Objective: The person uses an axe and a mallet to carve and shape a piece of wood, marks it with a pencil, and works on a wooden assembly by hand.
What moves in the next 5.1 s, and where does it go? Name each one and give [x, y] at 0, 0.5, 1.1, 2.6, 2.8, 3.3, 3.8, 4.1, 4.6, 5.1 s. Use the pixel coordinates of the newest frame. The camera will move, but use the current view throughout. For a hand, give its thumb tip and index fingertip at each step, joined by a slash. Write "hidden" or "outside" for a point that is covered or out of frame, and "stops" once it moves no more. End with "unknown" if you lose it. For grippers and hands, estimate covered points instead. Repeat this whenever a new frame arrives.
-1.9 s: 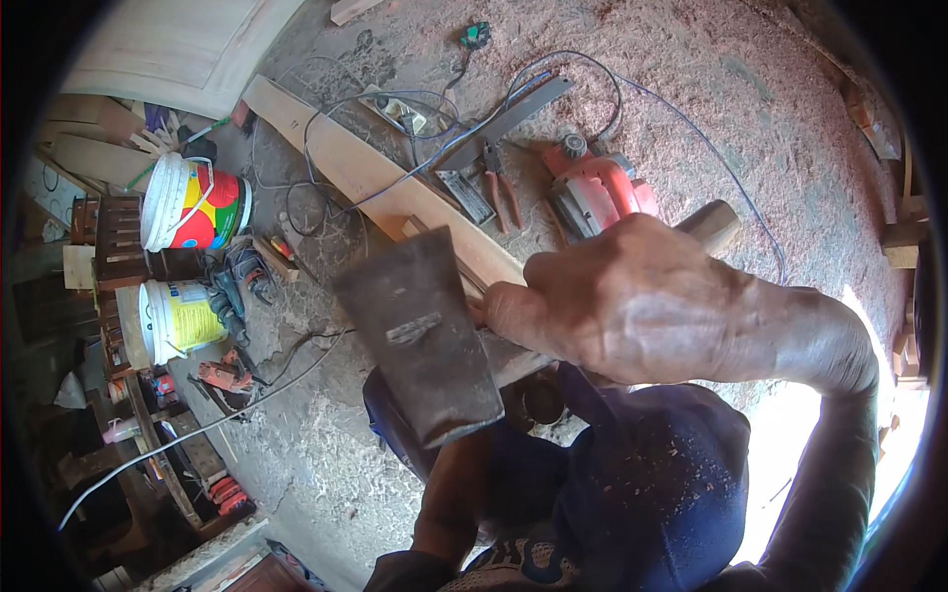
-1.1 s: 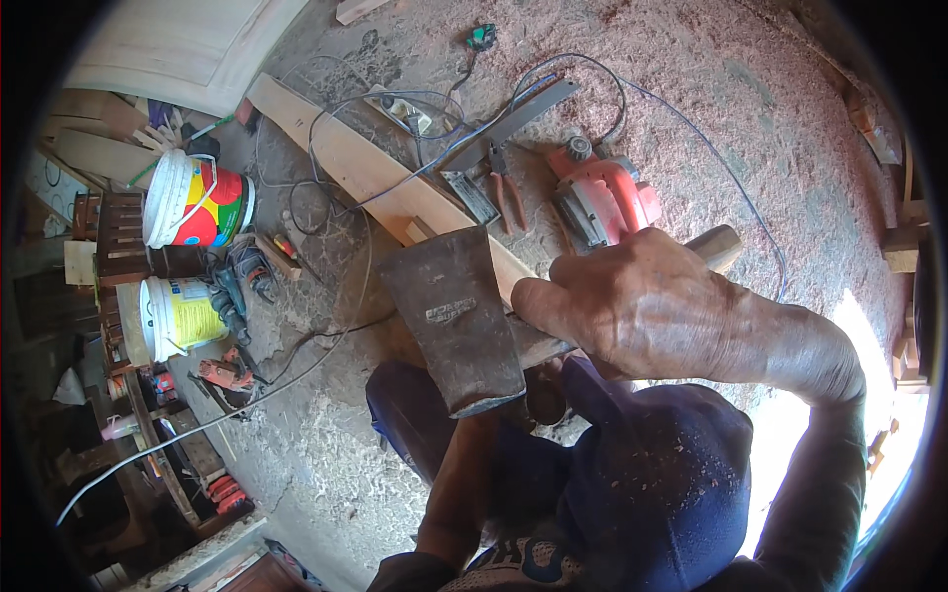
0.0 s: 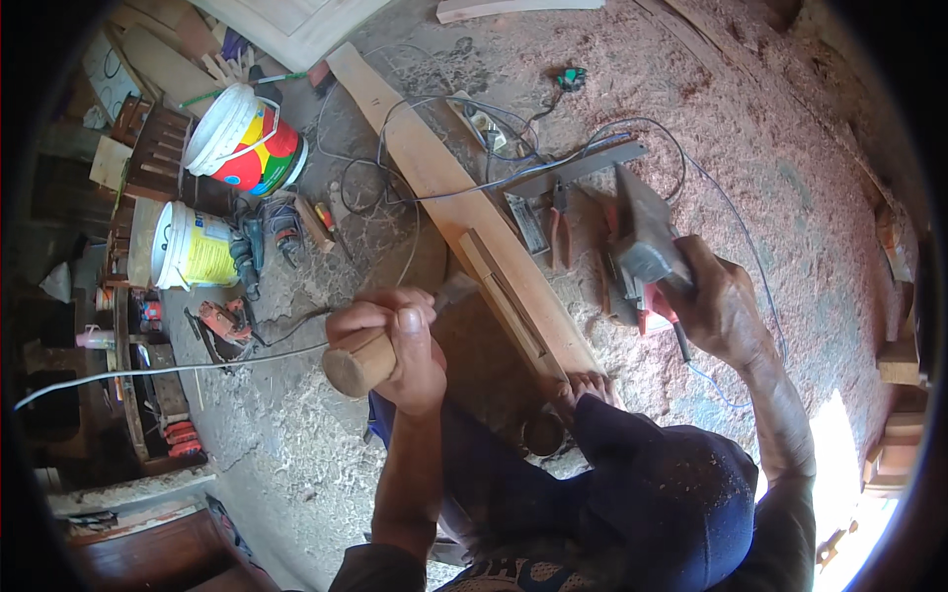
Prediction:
axe with wooden handle: [664, 259] [672, 278] [568, 275] [554, 279] [549, 270] [557, 292] [564, 289] [596, 264] [561, 287] [626, 250]
chisel with thick wooden handle: [382, 343] [476, 247] [456, 279] hidden hidden [370, 310] [482, 181] [509, 171] [497, 179] [539, 153]
short grooved wood piece: [507, 303] [507, 303] [507, 316] [522, 299] [538, 310] stops
left hand: [425, 310]/[388, 315] [486, 260]/[469, 234] [484, 296]/[476, 259] [558, 357]/[526, 336] [550, 345]/[526, 332] [390, 256]/[362, 267] [518, 180]/[483, 148] [532, 176]/[504, 149] [524, 188]/[499, 156] [564, 158]/[541, 142]
right hand: [670, 290]/[678, 254] [642, 303]/[653, 266] [562, 302]/[575, 269] [546, 294]/[544, 291] [541, 287]/[544, 273] [548, 306]/[564, 285] [549, 301]/[566, 283] [572, 287]/[591, 269] [548, 306]/[565, 280] [601, 268]/[611, 249]

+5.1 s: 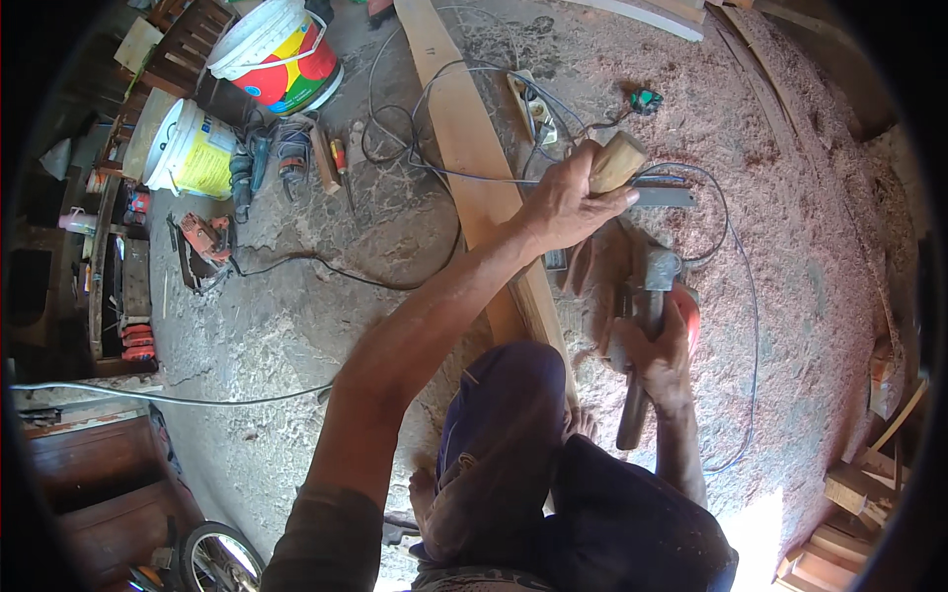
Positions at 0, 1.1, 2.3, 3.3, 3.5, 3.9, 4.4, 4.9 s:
axe with wooden handle: [652, 311] [645, 140] [743, 207] [759, 267] [802, 229] [783, 236] [790, 272] [758, 282]
chisel with thick wooden handle: [601, 178] [468, 160] [566, 50] [482, 254] [371, 334] [317, 269] [635, 163] [601, 151]
left hand: [627, 194]/[607, 165] [505, 178]/[477, 146] [649, 114]/[583, 8] [480, 282]/[494, 240] [366, 353]/[356, 329] [367, 279]/[332, 234] [670, 199]/[642, 121] [647, 171]/[607, 115]
right hand: [621, 320]/[636, 303] [611, 146]/[629, 141] [706, 197]/[716, 196] [740, 273]/[743, 252] [779, 237]/[781, 203] [765, 235]/[771, 225] [768, 275]/[773, 259] [745, 283]/[743, 266]

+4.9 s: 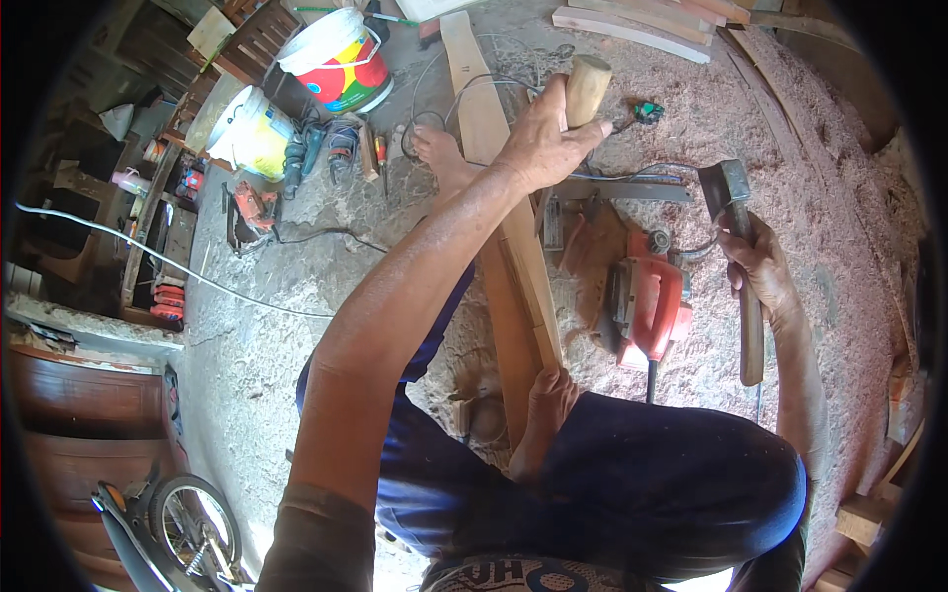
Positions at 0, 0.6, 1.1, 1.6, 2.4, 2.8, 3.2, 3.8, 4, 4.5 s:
axe with wooden handle: [739, 237] [716, 220] [711, 184] [683, 176] [685, 191] [682, 214] [688, 217] [698, 203] [685, 222] [700, 243]
chisel with thick wooden handle: [575, 115] [575, 168] [585, 168] [597, 173] [606, 184] [608, 181] [609, 189] [608, 194] [619, 198] [616, 206]
left hand: [613, 129]/[580, 90] [604, 169]/[589, 143] [609, 173]/[592, 150] [619, 183]/[605, 161] [624, 197]/[606, 176] [628, 199]/[609, 177] [633, 206]/[613, 181] [631, 211]/[612, 186] [635, 216]/[618, 191] [640, 222]/[622, 193]
right hand: [724, 234]/[725, 226] [698, 221]/[702, 218] [689, 190]/[691, 181] [674, 186]/[676, 180] [677, 197]/[675, 190] [667, 222]/[672, 218] [670, 226]/[674, 220] [690, 212]/[689, 205] [677, 229]/[680, 222] [680, 251]/[684, 244]

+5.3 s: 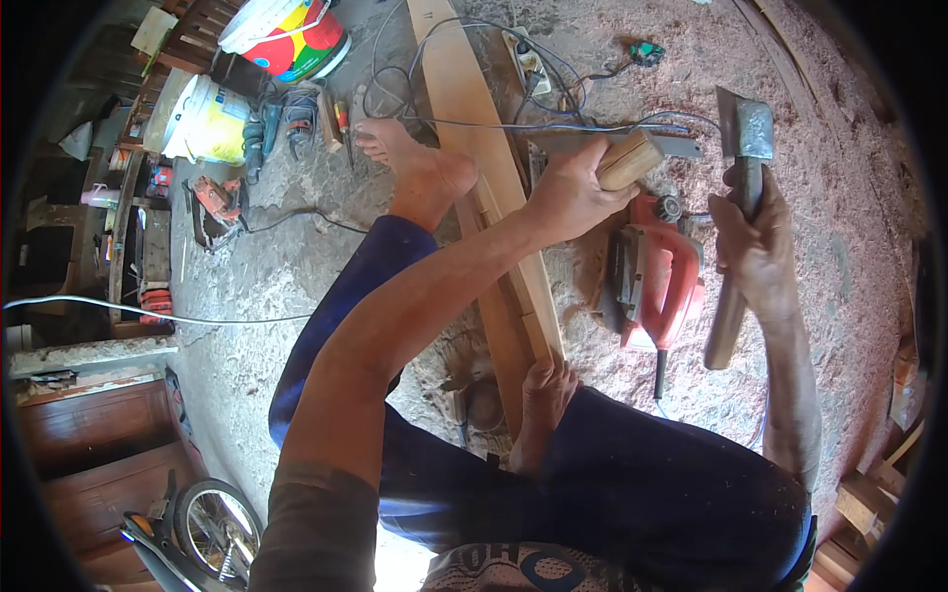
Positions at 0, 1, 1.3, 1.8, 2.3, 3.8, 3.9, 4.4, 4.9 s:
axe with wooden handle: [745, 189] [722, 248] [757, 227] [712, 252] [721, 257] [729, 270] [726, 273] [723, 276] [705, 280]
chisel with thick wooden handle: [607, 175] [613, 186] [616, 193] [624, 208] [618, 207] [631, 223] [631, 223] [636, 242] [639, 229]
left hand: [639, 197]/[618, 158] [651, 209]/[623, 173] [652, 216]/[623, 179] [654, 235]/[634, 194] [654, 229]/[631, 185] [662, 248]/[643, 203] [662, 251]/[643, 207] [668, 266]/[652, 225] [668, 256]/[650, 218]
right hand: [716, 212]/[714, 193] [701, 257]/[703, 239] [721, 248]/[722, 232] [704, 265]/[705, 247] [700, 275]/[697, 248] [704, 284]/[707, 259] [704, 285]/[708, 259] [710, 288]/[709, 259] [707, 290]/[709, 269]

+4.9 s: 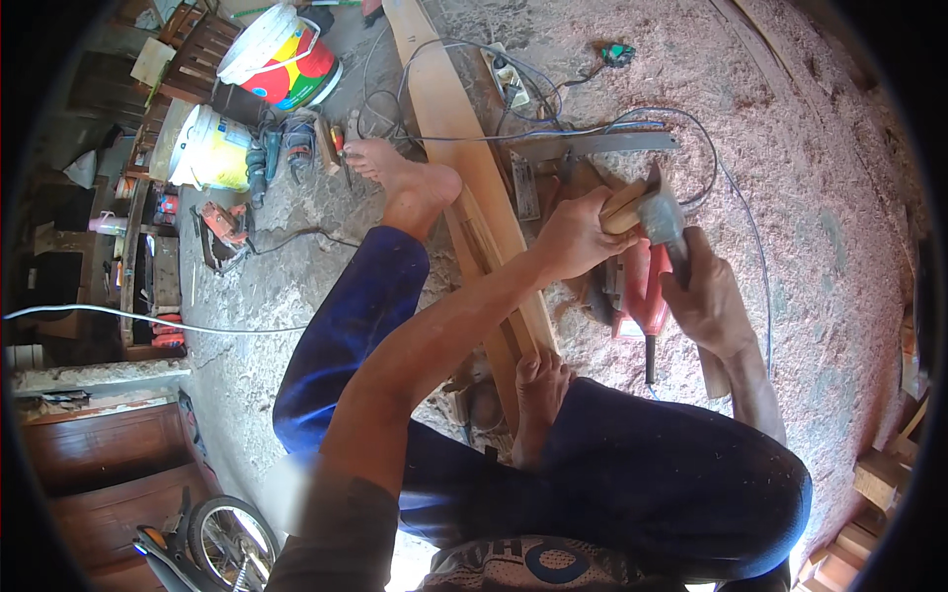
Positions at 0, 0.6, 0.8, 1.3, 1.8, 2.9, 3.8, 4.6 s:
axe with wooden handle: [677, 259] [703, 213] [734, 216] [690, 248] [678, 250] [642, 120] [706, 145] [668, 178]
chisel with thick wooden handle: [610, 219] [615, 90] [605, 71] [532, 131] [525, 137] [533, 138] [573, 129] [535, 136]
left hand: [641, 242]/[620, 208] [686, 76]/[659, 81] [663, 103]/[629, 66] [570, 142]/[555, 119] [560, 145]/[548, 125] [559, 143]/[540, 119] [584, 145]/[565, 122] [563, 143]/[545, 122]
right hand: [680, 268]/[680, 248] [667, 227]/[679, 174] [684, 227]/[694, 200] [662, 262]/[664, 239] [652, 267]/[653, 234] [631, 147]/[633, 130] [673, 155]/[679, 141] [643, 194]/[648, 182]

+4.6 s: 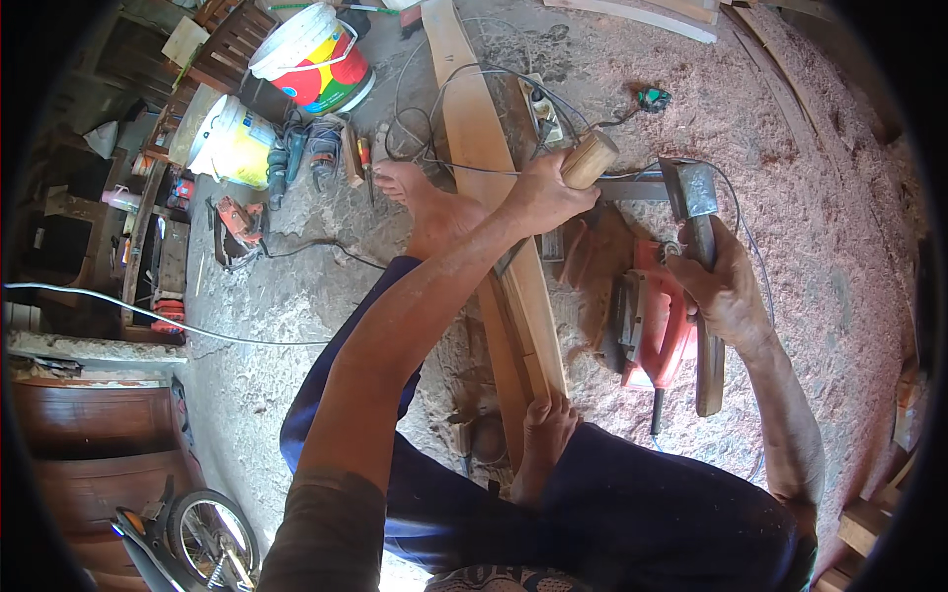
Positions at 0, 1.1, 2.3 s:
axe with wooden handle: [701, 244] [700, 214] [725, 355]
chisel with thick wooden handle: [570, 181] [577, 116] hidden
short grooved wood piece: [521, 329] [521, 329] [494, 307]
left hand: [598, 192]/[581, 166] [625, 129]/[611, 113] [470, 257]/[469, 251]
right hand: [675, 258]/[681, 245] [677, 221]/[685, 214] [733, 394]/[738, 392]

